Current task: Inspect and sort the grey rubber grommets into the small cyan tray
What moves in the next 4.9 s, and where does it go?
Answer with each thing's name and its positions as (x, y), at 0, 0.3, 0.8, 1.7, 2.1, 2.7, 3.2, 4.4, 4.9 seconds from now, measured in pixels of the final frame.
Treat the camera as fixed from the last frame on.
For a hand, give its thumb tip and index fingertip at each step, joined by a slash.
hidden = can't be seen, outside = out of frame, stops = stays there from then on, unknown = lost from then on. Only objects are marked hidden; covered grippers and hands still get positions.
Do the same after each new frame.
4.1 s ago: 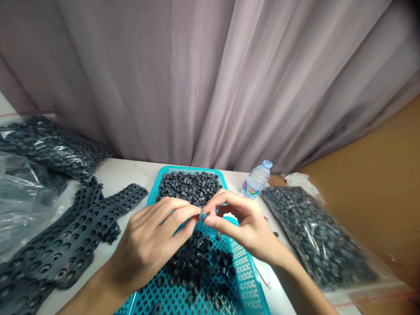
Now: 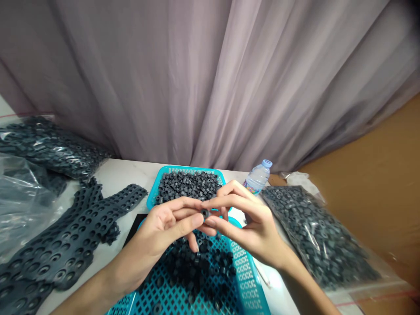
grey rubber grommet: (205, 214) (204, 217) (204, 214) (203, 213) (202, 207) (200, 208) (203, 205) (215, 225) (220, 230)
pink-handled thread snips: hidden hidden hidden hidden hidden (267, 214) (267, 214) (254, 216) (253, 218)
left hand: (207, 213)/(211, 210) (207, 212)/(214, 220) (203, 208)/(211, 231) (202, 205)/(203, 225) (202, 208)/(198, 223) (195, 209)/(197, 198) (198, 212)/(201, 202) (215, 228)/(215, 219) (226, 233)/(221, 227)
right hand: (209, 222)/(203, 207) (208, 225)/(198, 209) (209, 219)/(198, 202) (207, 217)/(196, 207) (207, 214)/(198, 196) (209, 212)/(196, 205) (216, 211)/(209, 200) (258, 212)/(256, 208) (255, 215)/(256, 219)

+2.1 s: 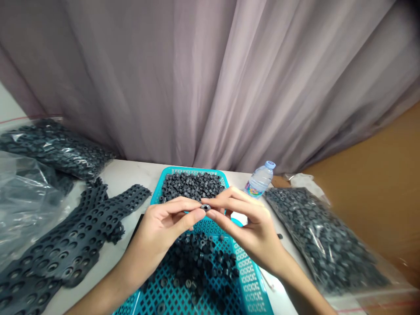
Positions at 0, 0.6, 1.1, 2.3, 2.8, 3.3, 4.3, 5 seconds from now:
grey rubber grommet: (205, 208) (204, 209) (206, 206) (218, 226) (224, 231) (261, 218) (259, 213) (260, 214)
pink-handled thread snips: hidden (271, 217) (271, 217) (257, 218) (256, 220) (284, 212) (283, 217) (283, 218)
left hand: (206, 209)/(202, 225) (198, 210)/(200, 200) (202, 213)/(204, 203) (219, 229)/(218, 220) (230, 234)/(224, 228) (268, 223)/(260, 216) (265, 216)/(258, 211) (266, 217)/(259, 212)
right hand: (211, 215)/(202, 198) (213, 214)/(200, 206) (219, 212)/(212, 202) (261, 214)/(259, 209) (258, 217)/(259, 221) (281, 213)/(279, 217) (273, 222)/(263, 211) (272, 223)/(263, 211)

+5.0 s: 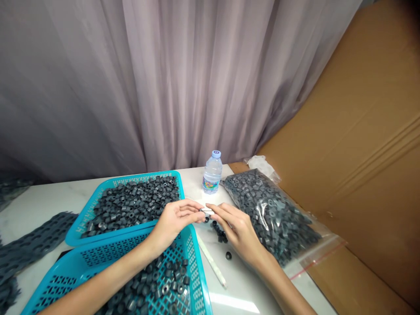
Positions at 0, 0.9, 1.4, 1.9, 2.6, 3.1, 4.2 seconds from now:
grey rubber grommet: (201, 211) (202, 211) (195, 223) (152, 248) (131, 225) (120, 223) hidden
pink-handled thread snips: (213, 212) (213, 213) (216, 205) (222, 207) (220, 208) (218, 211) (215, 214)
left hand: (206, 213)/(203, 208) (206, 214)/(204, 209) (197, 229)/(195, 218) (153, 255)/(157, 239) (131, 235)/(139, 218) (118, 212)/(127, 220) (113, 305)/(105, 299)
right hand: (215, 217)/(206, 206) (216, 217)/(208, 207) (220, 210)/(214, 198) (221, 207)/(223, 204) (220, 208)/(221, 206) (219, 210)/(218, 207) (218, 213)/(216, 210)

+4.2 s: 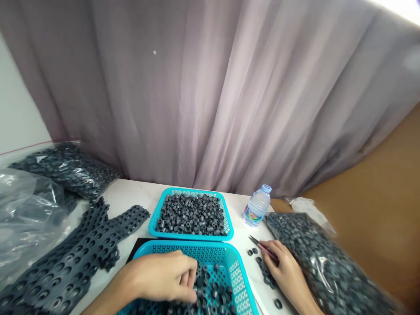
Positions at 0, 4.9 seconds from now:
left hand: (194, 297)/(187, 289) (182, 202)/(179, 206)

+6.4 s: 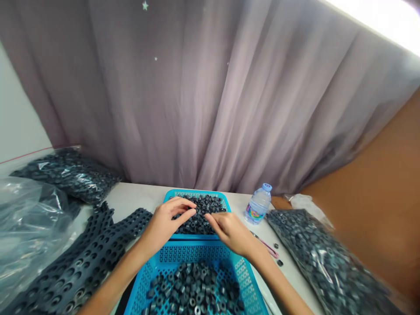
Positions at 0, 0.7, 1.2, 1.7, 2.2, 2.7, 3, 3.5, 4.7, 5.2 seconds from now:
grey rubber grommet: hidden hidden hidden (171, 236) (171, 236) (171, 236) (171, 236) (176, 260) (189, 246) (190, 252)
left hand: (194, 209)/(196, 208) (189, 221)/(188, 213) (190, 211)/(190, 205) (188, 201)/(190, 199) (192, 209)/(193, 210) (168, 274)/(172, 276) (172, 260)/(178, 271) (172, 268)/(176, 268) (192, 236)/(184, 249) (194, 243)/(188, 255)
right hand: (207, 217)/(217, 231) (213, 218)/(210, 205) (210, 212)/(210, 207) (213, 208)/(211, 206) (212, 208)/(213, 204) stops

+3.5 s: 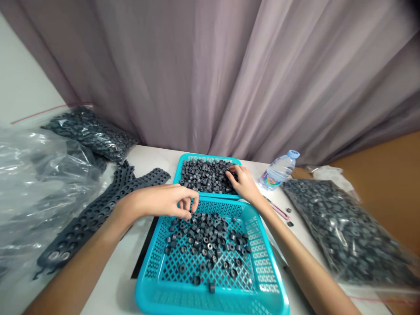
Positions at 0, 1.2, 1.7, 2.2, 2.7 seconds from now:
grey rubber grommet: (192, 210) (206, 200) (207, 205) hidden hidden
left hand: (189, 216)/(193, 216) (210, 191)/(201, 202) (212, 197)/(205, 207) (204, 215)/(199, 213) (191, 185)/(190, 185)

